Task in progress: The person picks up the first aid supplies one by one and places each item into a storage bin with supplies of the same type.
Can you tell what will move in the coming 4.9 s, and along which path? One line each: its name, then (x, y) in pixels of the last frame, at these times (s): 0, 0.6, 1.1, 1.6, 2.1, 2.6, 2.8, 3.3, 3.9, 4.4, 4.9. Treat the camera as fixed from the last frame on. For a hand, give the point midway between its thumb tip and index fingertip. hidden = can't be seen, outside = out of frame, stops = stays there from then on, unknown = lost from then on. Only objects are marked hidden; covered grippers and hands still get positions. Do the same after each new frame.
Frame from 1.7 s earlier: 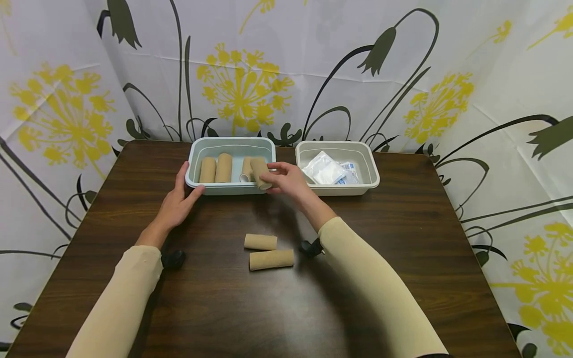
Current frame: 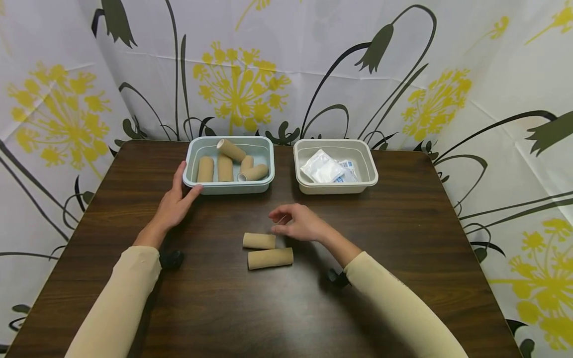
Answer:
short pale cardboard tube: (259, 241) (258, 241) (259, 242) (257, 232) (251, 201) (252, 170) (250, 166) (229, 160) stops
right hand: (260, 222) (254, 239) (255, 238) (254, 230) (250, 203) (250, 171) (246, 167) (244, 172) (255, 218) (268, 246) (271, 256)

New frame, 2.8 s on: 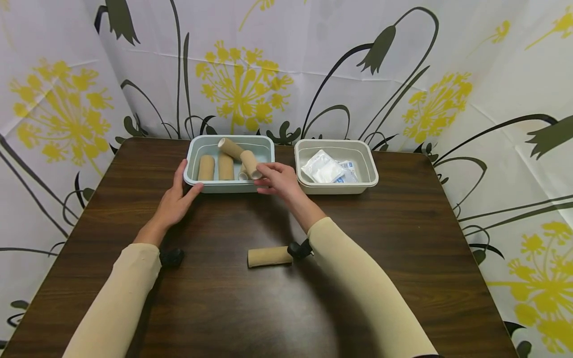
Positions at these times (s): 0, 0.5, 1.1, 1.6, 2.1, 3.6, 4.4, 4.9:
short pale cardboard tube: (252, 165) (231, 159) stops
long cardboard tube: (270, 257) (270, 257) (270, 257) (270, 257) (271, 257) (257, 216) (224, 169) (218, 168)
right hand: (247, 166) (245, 171) (256, 217) (268, 245) (271, 255) (258, 217) (228, 172) (225, 177)

